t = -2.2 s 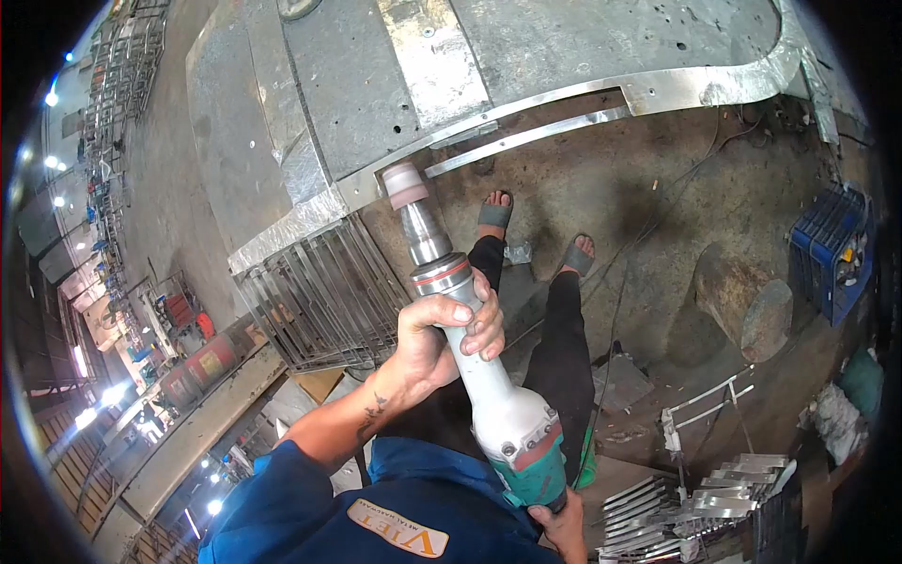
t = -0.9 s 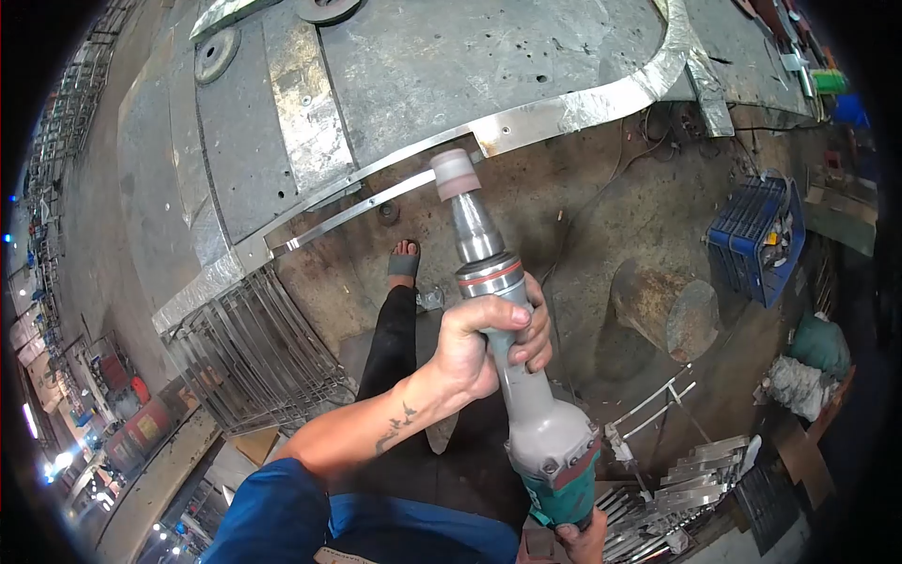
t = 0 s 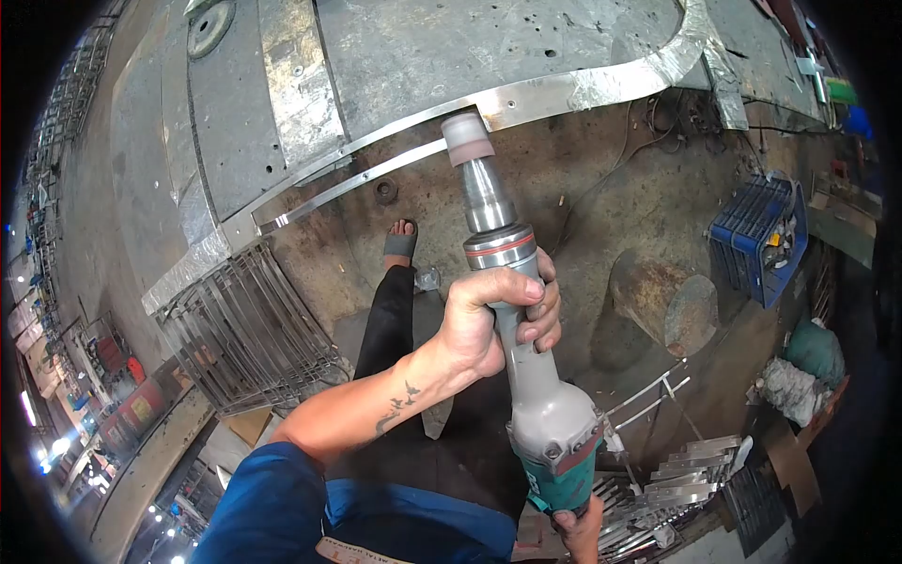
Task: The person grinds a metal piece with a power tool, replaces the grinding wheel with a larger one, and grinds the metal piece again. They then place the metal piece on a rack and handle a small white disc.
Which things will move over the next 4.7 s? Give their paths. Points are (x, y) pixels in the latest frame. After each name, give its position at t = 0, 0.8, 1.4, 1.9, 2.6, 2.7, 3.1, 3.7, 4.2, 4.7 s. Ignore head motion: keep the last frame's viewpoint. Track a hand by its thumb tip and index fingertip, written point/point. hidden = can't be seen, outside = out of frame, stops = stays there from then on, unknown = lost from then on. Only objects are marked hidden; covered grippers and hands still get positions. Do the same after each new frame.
green and silver straight grinder: (526, 358) (530, 357) (526, 353) (525, 351) (524, 353) (523, 354) (510, 352) (530, 348) (533, 346) (508, 350)
left hand: (527, 286)/(543, 270) (531, 289)/(547, 271) (529, 280)/(542, 267) (529, 279)/(545, 263) (528, 275)/(541, 257) (530, 276)/(542, 258) (514, 279)/(524, 261) (537, 277)/(547, 263) (536, 276)/(546, 262) (512, 283)/(520, 261)
right hand: (557, 511)/(564, 497) (563, 509)/(574, 490) (565, 504)/(565, 495) (562, 498)/(566, 490) (563, 492)/(562, 485) (562, 494)/(560, 485) (553, 490)/(555, 482) (564, 486)/(569, 470) (567, 484)/(572, 475) (554, 480)/(558, 475)

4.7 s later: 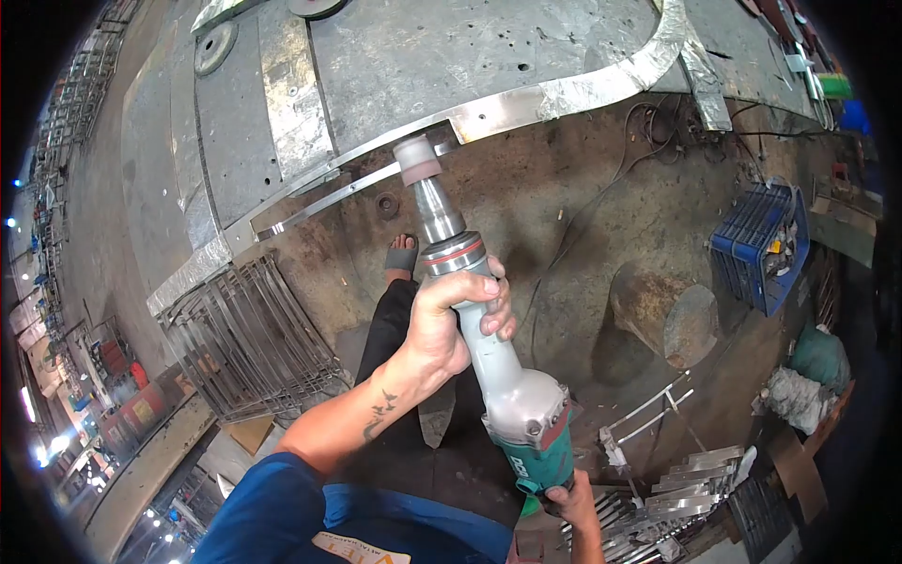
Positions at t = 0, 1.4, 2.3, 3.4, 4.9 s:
green and silver straight grinder: (492, 355) (507, 347) (514, 357) (512, 356) (515, 345)
left hand: (485, 286)/(495, 266) (505, 274)/(517, 256) (510, 285)/(524, 272) (505, 285)/(518, 267) (507, 270)/(517, 254)
right hand: (542, 488)/(548, 483) (551, 488)/(555, 479) (557, 506)/(560, 491) (552, 499)/(560, 492) (564, 485)/(566, 482)

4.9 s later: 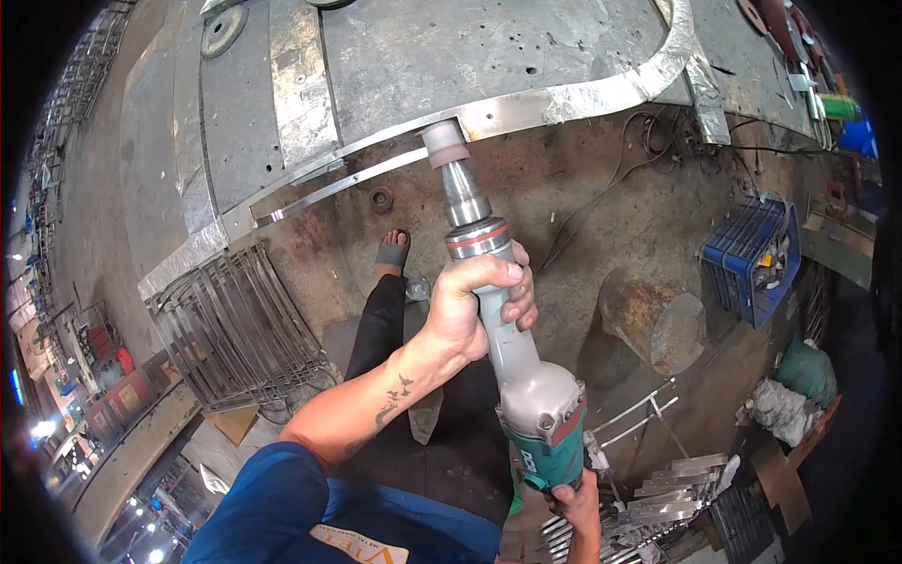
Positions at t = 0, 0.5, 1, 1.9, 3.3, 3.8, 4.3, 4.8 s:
green and silver straight grinder: (510, 344) (510, 348) (496, 357) (511, 350) (511, 354) (506, 350) (494, 352) (510, 347)
right hand: (552, 484)/(554, 482) (554, 498)/(552, 494) (540, 501)/(543, 496) (554, 502)/(552, 494) (552, 502)/(551, 496) (546, 497)/(549, 494) (537, 499)/(540, 494) (549, 494)/(553, 492)

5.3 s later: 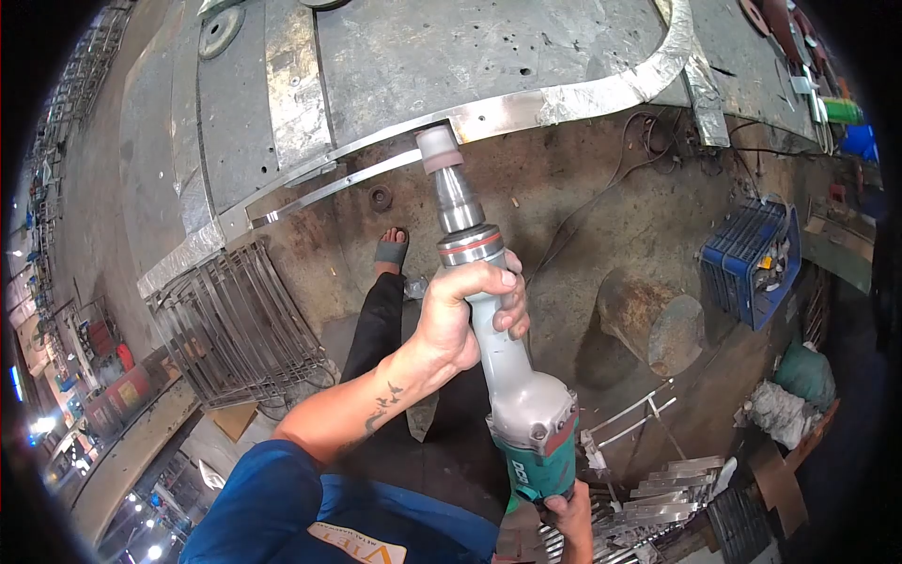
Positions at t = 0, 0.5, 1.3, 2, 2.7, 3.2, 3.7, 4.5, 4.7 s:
green and silver straight grinder: (503, 352) (501, 350) (496, 347) (481, 350) (497, 350) (496, 353) (497, 353) (453, 359) (457, 362)
left hand: (502, 276)/(511, 266) (499, 275)/(509, 262) (498, 275)/(505, 263) (483, 279)/(491, 263) (499, 279)/(508, 263) (500, 281)/(509, 265) (500, 280)/(511, 263) (446, 290)/(459, 275) (455, 289)/(466, 271)
right hand: (541, 496)/(545, 493) (539, 499)/(543, 495) (537, 491)/(540, 487) (525, 492)/(525, 487) (533, 499)/(536, 490) (531, 502)/(536, 492) (533, 500)/(536, 492) (505, 500)/(510, 494) (514, 498)/(517, 494)

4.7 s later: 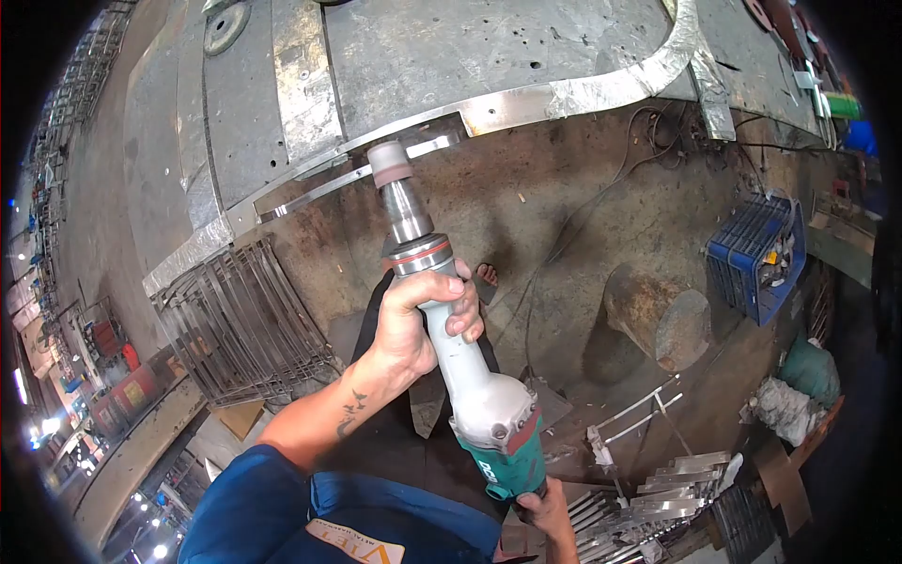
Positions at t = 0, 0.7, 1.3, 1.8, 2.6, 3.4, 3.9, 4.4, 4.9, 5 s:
green and silver straight grinder: (457, 358) (456, 358) (389, 370) (458, 359) (408, 372) (367, 380) (473, 361) (378, 377) (481, 359) (482, 359)
left hand: (451, 284)/(462, 267) (444, 286)/(457, 271) (359, 306)/(377, 292) (445, 288)/(457, 275) (384, 304)/(398, 289) (335, 314)/(352, 301) (466, 286)/(474, 275) unknown
right hand: (515, 495)/(519, 491) (510, 494)/(515, 486) (469, 498)/(477, 488) (512, 494)/(512, 486) (471, 496)/(477, 493) (441, 501)/(450, 501) (517, 491)/(517, 489) (444, 502)/(452, 502) (523, 499)/(522, 498) (523, 499)/(522, 497)

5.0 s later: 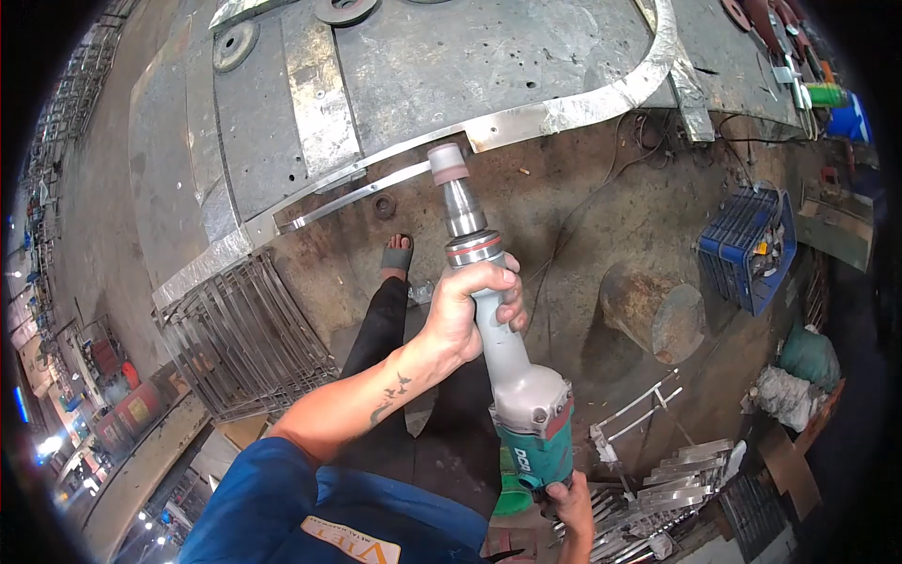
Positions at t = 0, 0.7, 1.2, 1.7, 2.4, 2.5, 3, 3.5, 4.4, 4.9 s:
green and silver straight grinder: (503, 350) (483, 355) (386, 376) (460, 360) outside hidden hidden hidden hidden hidden
left hand: (504, 274)/(511, 266) (483, 284)/(491, 270) (365, 316)/(379, 303) (455, 291)/(463, 277) unknown
right hand: (545, 484)/(543, 483) (535, 483)/(531, 484) (460, 497)/(468, 497) (513, 489)/(519, 484) (576, 533)/(579, 496) outside/(642, 533) unknown

